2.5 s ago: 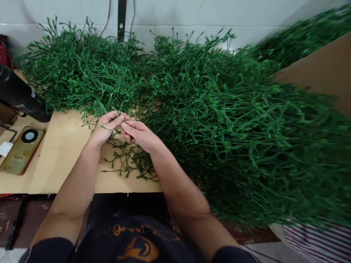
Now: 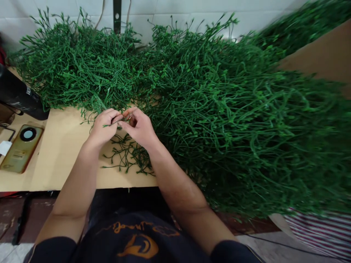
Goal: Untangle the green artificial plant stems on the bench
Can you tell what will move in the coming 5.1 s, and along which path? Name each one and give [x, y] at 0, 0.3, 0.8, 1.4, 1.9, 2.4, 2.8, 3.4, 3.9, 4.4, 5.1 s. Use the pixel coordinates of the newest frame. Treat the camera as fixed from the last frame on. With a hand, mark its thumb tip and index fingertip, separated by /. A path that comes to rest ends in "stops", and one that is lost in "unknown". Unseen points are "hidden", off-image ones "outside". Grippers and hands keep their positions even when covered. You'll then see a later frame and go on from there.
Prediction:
green artificial plant sprig: [104, 111] [102, 111] [103, 115] [100, 101] [81, 107] [93, 113] [105, 123] [111, 121] [113, 119] [114, 119] [118, 117]
left hand: [118, 119]/[118, 125] [125, 118]/[127, 122] [124, 116]/[120, 124] [95, 97]/[97, 108] [50, 102]/[69, 123] [40, 93]/[67, 105] [63, 96]/[79, 107] [115, 114]/[115, 118] [112, 114]/[115, 115] [112, 113]/[116, 113] [115, 111]/[115, 110]
right hand: [119, 123]/[125, 119] [128, 112]/[130, 113] [146, 106]/[142, 117] [104, 200]/[104, 191] [94, 111]/[97, 112] [103, 112]/[108, 105] [119, 116]/[117, 100] [118, 120]/[122, 119] [122, 118]/[121, 122] [119, 117]/[124, 123] [120, 115]/[121, 113]

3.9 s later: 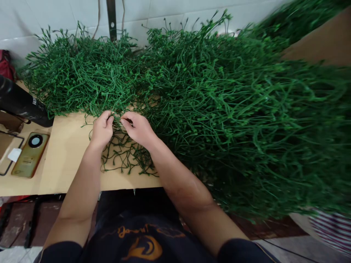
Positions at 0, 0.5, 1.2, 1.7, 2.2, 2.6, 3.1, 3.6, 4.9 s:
green artificial plant sprig: [114, 123] [114, 123] [118, 120] [119, 122] [111, 124] [104, 124] [109, 123] stops
left hand: [112, 118]/[115, 118] [112, 117]/[117, 117] [114, 115]/[115, 114] [119, 116]/[118, 117] [120, 119]/[121, 123] [110, 115]/[110, 121] [122, 113]/[119, 118] [123, 115]/[121, 121] [121, 110]/[116, 120]
right hand: [122, 121]/[122, 125] [118, 120]/[124, 125] [119, 118]/[121, 116] [124, 118]/[125, 117] [121, 122]/[129, 126] [127, 118]/[140, 130] [141, 113]/[142, 110] [128, 114]/[134, 123] [147, 112]/[147, 116]

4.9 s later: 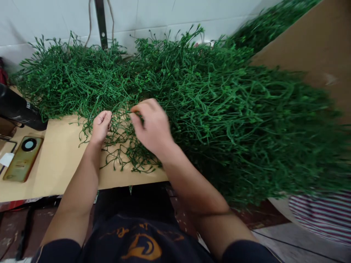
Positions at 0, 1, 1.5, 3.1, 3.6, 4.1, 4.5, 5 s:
right hand: [135, 112]/[136, 116] [114, 137]/[125, 147] [126, 125]/[129, 135] [134, 131]/[133, 143] [204, 91]/[225, 67] [117, 122]/[120, 120] [111, 124]/[114, 128] [106, 137]/[107, 142]

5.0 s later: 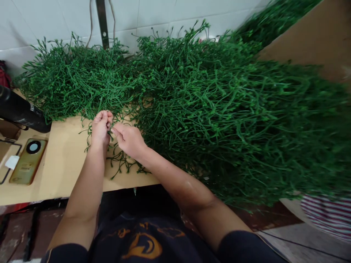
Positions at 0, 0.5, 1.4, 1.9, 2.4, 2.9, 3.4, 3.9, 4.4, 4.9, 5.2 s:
green artificial plant sprig: [105, 127] [98, 125] [106, 122] [105, 127] [104, 128] [107, 126] [105, 128] [95, 128] [104, 128] [101, 127] [104, 128]
left hand: [100, 107]/[100, 116] [101, 105]/[101, 116] [120, 116]/[118, 120] [121, 115]/[114, 126] [118, 114]/[114, 124] [125, 121]/[121, 122] [117, 118]/[114, 125] [107, 112]/[104, 121] [120, 111]/[117, 121] [116, 108]/[113, 118] [125, 115]/[119, 121]
right hand: [110, 138]/[111, 143] [212, 72]/[210, 67] [120, 120]/[122, 116] [125, 121]/[127, 103] [123, 120]/[130, 125] [126, 122]/[124, 121] [123, 124]/[128, 131] [138, 128]/[145, 144] [146, 111]/[155, 90] [118, 139]/[123, 116] [120, 127]/[122, 122]

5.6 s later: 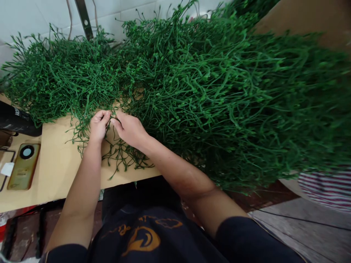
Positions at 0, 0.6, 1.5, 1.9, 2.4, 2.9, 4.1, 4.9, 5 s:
green artificial plant sprig: [96, 127] [95, 130] [90, 132] [88, 129] [88, 129] [89, 129] [95, 130] stops
bunch of loose green stem clippings: [123, 156] [123, 156] [123, 156] [131, 156] [165, 155] [154, 167] stops
left hand: [112, 110]/[108, 118] [114, 115]/[113, 121] [102, 111]/[104, 116] [96, 110]/[95, 115] [99, 111]/[99, 115] [105, 112]/[104, 115] [111, 114]/[108, 122] [113, 112]/[112, 121] [109, 110]/[107, 120]
right hand: [111, 121]/[115, 123] [119, 129]/[123, 132] [193, 61]/[197, 34] [107, 180]/[102, 169] [156, 165]/[153, 167] [185, 187]/[184, 183] [114, 122]/[117, 125] [114, 121]/[112, 119] [116, 123]/[115, 122]

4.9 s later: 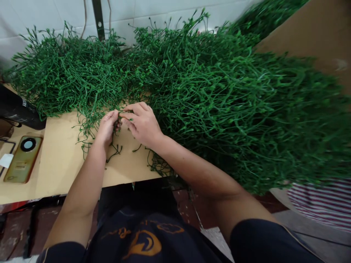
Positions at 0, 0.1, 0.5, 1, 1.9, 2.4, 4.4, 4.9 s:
green artificial plant sprig: [101, 126] [101, 126] [93, 128] [99, 129] [100, 127] [101, 127] [98, 128] [102, 129]
left hand: [121, 110]/[119, 119] [118, 108]/[115, 118] [102, 105]/[104, 114] [119, 109]/[116, 121] [118, 108]/[115, 120] [119, 109]/[115, 120] [115, 108]/[115, 118] [123, 113]/[118, 120]
right hand: [123, 119]/[120, 118] [124, 121]/[122, 120] [139, 114]/[136, 115] [127, 119]/[131, 115] [131, 120]/[134, 112] [128, 122]/[134, 124] [251, 85]/[284, 38] [125, 122]/[126, 127]

